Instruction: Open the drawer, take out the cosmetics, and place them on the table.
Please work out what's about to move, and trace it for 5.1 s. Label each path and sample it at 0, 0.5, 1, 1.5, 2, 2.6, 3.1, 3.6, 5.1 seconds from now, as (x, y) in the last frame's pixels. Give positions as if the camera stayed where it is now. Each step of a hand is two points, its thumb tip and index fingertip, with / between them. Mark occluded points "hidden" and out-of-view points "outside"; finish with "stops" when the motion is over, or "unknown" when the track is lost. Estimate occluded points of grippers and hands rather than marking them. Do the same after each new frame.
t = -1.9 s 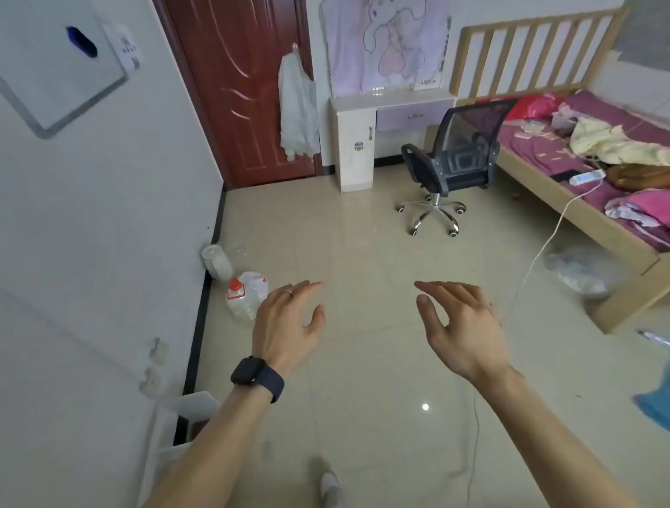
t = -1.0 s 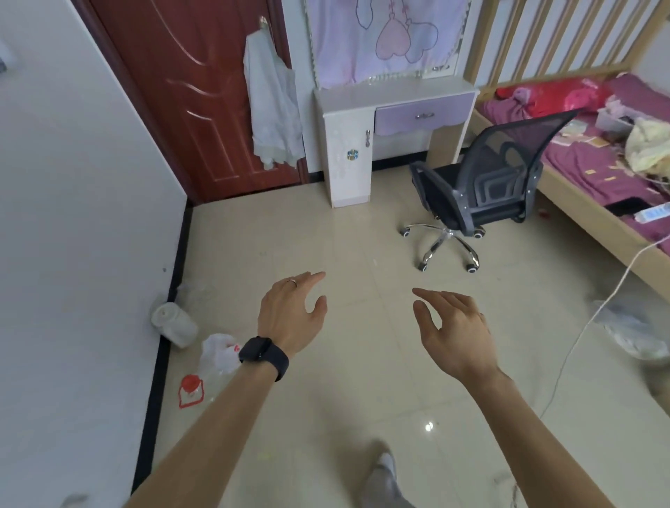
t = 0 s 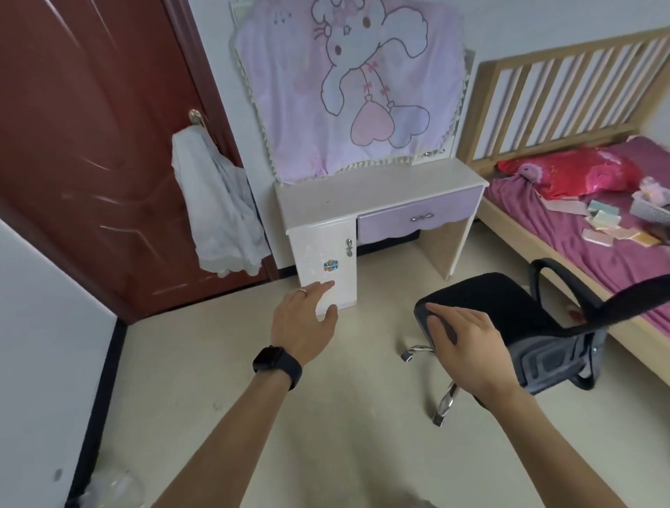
drawer with lilac front: (419, 217) (419, 217) (419, 217) (419, 217) (424, 209) (424, 217) (422, 220) (424, 230) (426, 232)
left hand: (331, 306)/(329, 282) (347, 216)/(346, 204) (361, 207)/(363, 199) (382, 199)/(384, 193) (383, 198)/(387, 192) (383, 198)/(387, 192) (388, 206)/(387, 193) stops
right hand: (434, 322)/(429, 308) (413, 211)/(409, 208) (396, 210)/(396, 211) (407, 212)/(409, 224) (412, 194)/(411, 213) (409, 207)/(433, 216) (412, 218)/(432, 217) (419, 232)/(437, 232) (420, 242)/(428, 240)

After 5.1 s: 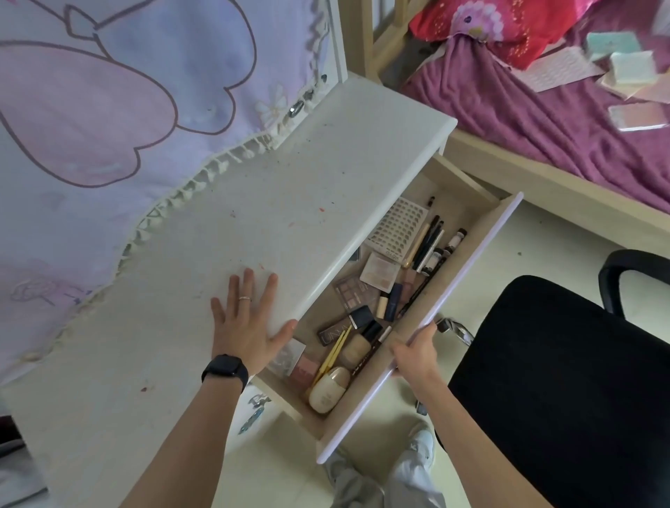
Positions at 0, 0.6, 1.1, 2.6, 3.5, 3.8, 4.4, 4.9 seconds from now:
drawer with lilac front: (392, 304) (392, 296) (406, 297) stops
small silver-white square compact: (286, 356) (286, 356) (286, 356) (298, 350) (319, 376) (237, 367) (86, 386) (70, 371)
mauve rectangular palette: (355, 255) (355, 255) (355, 255) (362, 255) (396, 284) (331, 318) (149, 330) (102, 321)
left hand: (291, 319)/(269, 276) (291, 325)/(277, 285) (338, 370)/(304, 336) (300, 376)/(308, 347) (330, 393)/(329, 359) (218, 379)/(238, 357) (93, 401)/(84, 377) (69, 399)/(45, 367)
right hand: (396, 346)/(410, 335) (396, 345)/(415, 333) (403, 332)/(448, 309) (344, 272)/(387, 253) (396, 289)/(403, 305) (356, 330)/(345, 339) (151, 315)/(167, 319) (97, 320)/(115, 290)

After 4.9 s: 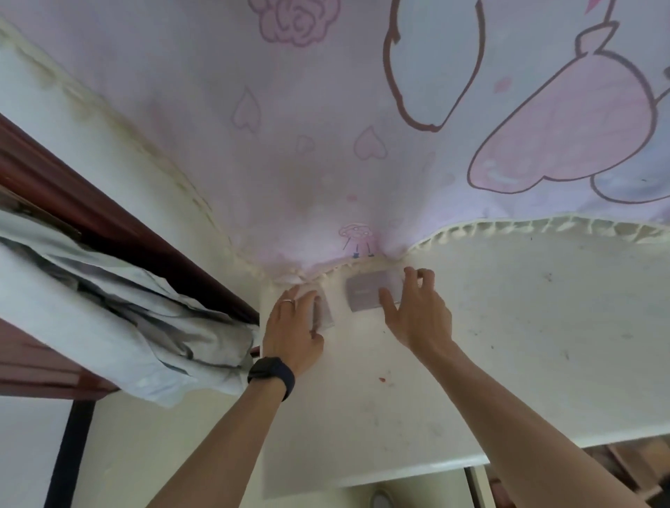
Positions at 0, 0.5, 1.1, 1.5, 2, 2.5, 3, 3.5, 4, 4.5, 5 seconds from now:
small silver-white square compact: (316, 307) (312, 298) (294, 302) stops
mauve rectangular palette: (374, 290) (368, 284) (358, 287) stops
square foundation bottle with black cap: (586, 482) (586, 482) (586, 482) (586, 482) (586, 482) (586, 482) (611, 490) (638, 500) (593, 447) (361, 341) (370, 317)
peach eyeshadow palette: (644, 461) (644, 461) (644, 461) (644, 461) (644, 461) (644, 461) (644, 461) (641, 446) outside (435, 301) (415, 281)
left hand: (313, 334)/(313, 295) (306, 319)/(309, 292) (283, 335)/(292, 304) (276, 337)/(285, 302) (414, 430)/(433, 403) outside/(583, 469) (605, 503)/(588, 460) outside/(620, 499) (599, 454)/(572, 439) (358, 337)/(355, 342) (370, 313)/(365, 313)
right hand: (383, 292)/(404, 275) (387, 308)/(376, 278) (364, 319)/(367, 284) (359, 320)/(362, 281) (509, 474)/(503, 438) outside outside (636, 478)/(658, 446) outside (424, 315)/(449, 302) (412, 291)/(427, 272)

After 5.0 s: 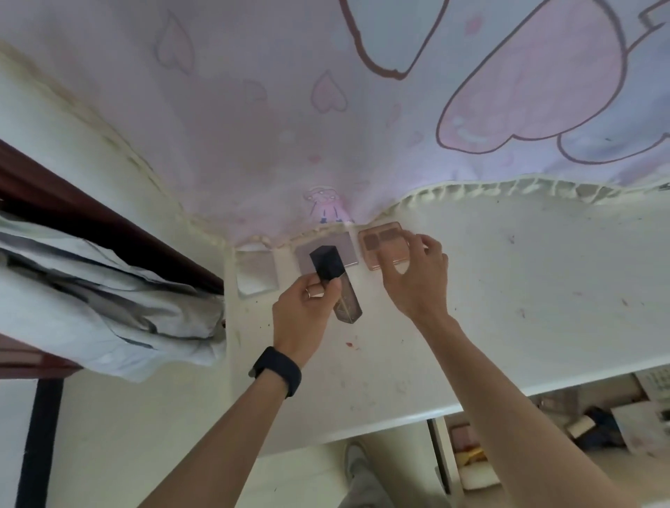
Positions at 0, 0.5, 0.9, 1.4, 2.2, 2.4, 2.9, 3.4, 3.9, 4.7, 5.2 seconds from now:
square foundation bottle with black cap: (336, 283) (438, 270) (442, 211) (439, 200) stops
brown nine-pan eyeshadow palette: (558, 403) (558, 403) (558, 403) (558, 403) (558, 403) (558, 403) (565, 396) (619, 444) (334, 327) (255, 325) (255, 324)
frosted translucent square palette: (644, 425) (644, 425) (644, 425) (644, 425) (644, 425) (644, 425) (629, 418) (663, 459) (450, 380) (306, 314) (304, 316)
left hand: (336, 279)/(332, 279) (399, 266)/(395, 259) (361, 269)/(366, 248) (339, 268)/(363, 243) (559, 467)/(584, 453) (559, 447)/(573, 420) (539, 409)/(565, 385) (644, 481)/(611, 412) (356, 344)/(322, 314) (278, 332)/(239, 316) (277, 336)/(246, 321)
right hand: (381, 255)/(396, 236) (432, 293)/(447, 271) (434, 228)/(442, 207) (435, 222)/(439, 198) (626, 484)/(618, 464) (667, 480)/(663, 454) (617, 439)/(657, 416) (646, 474)/outside (434, 408)/(455, 359) (310, 336)/(296, 298) (323, 343)/(303, 303)

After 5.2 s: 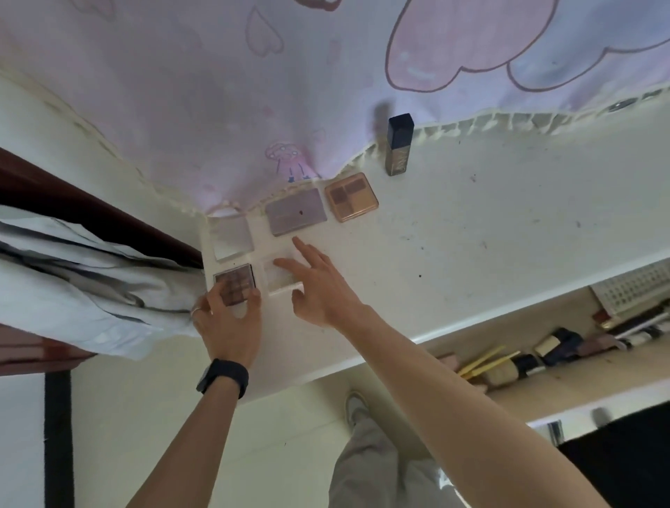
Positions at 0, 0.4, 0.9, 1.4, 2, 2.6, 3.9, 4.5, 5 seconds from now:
cream oval bottle with shiny cap: (461, 394) (461, 394) (472, 389) (483, 384) (469, 284) (416, 186) (404, 180) (409, 177) (409, 177)
beige bottle with round black cap: (510, 370) (510, 370) (504, 373) (499, 378) (554, 374) (459, 225) (419, 210) stops
left hand: (256, 292)/(225, 282) (439, 386)/(437, 371) (469, 390)/(471, 376) (482, 389)/(475, 360) (465, 292)/(460, 266) (415, 197)/(416, 174) (402, 193)/(392, 183) (415, 232)/(416, 210) (538, 385)/(543, 373)
right hand: (300, 293)/(277, 258) (477, 395)/(466, 378) (524, 378)/(522, 353) (500, 391)/(509, 367) (544, 385)/(563, 364) (448, 241)/(451, 216) (411, 229)/(417, 208) (486, 294)/(494, 274) (590, 394)/(579, 384)

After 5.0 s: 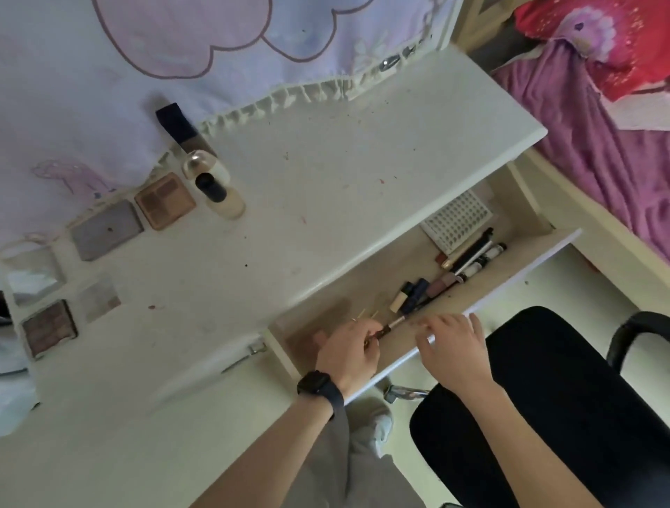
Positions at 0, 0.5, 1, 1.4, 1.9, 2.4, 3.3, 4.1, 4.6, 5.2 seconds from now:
small beige concealer with black cap: (401, 299) (405, 296) (391, 294) (382, 288) (381, 272) (384, 239) (282, 155) (244, 147) (230, 148) (230, 148)
navy and pink lipstick tubes: (421, 293) (420, 296) (414, 303) (420, 299) (430, 260) (410, 227) (311, 140) (260, 138) (249, 141) (249, 140)
left hand: (375, 338)/(381, 326) (404, 307)/(396, 289) (388, 302)/(386, 298) (385, 294)/(379, 284) (385, 277)/(383, 268) (395, 246)/(384, 235) (282, 161)/(272, 165) (280, 255)/(282, 222) stops
right hand: (422, 332)/(418, 325) (433, 301)/(423, 281) (419, 304)/(420, 290) (438, 291)/(433, 282) (426, 271)/(430, 277) (401, 241)/(397, 235) (315, 142)/(322, 156) (263, 164)/(246, 144) (263, 159)/(247, 135) (274, 156)/(251, 134)

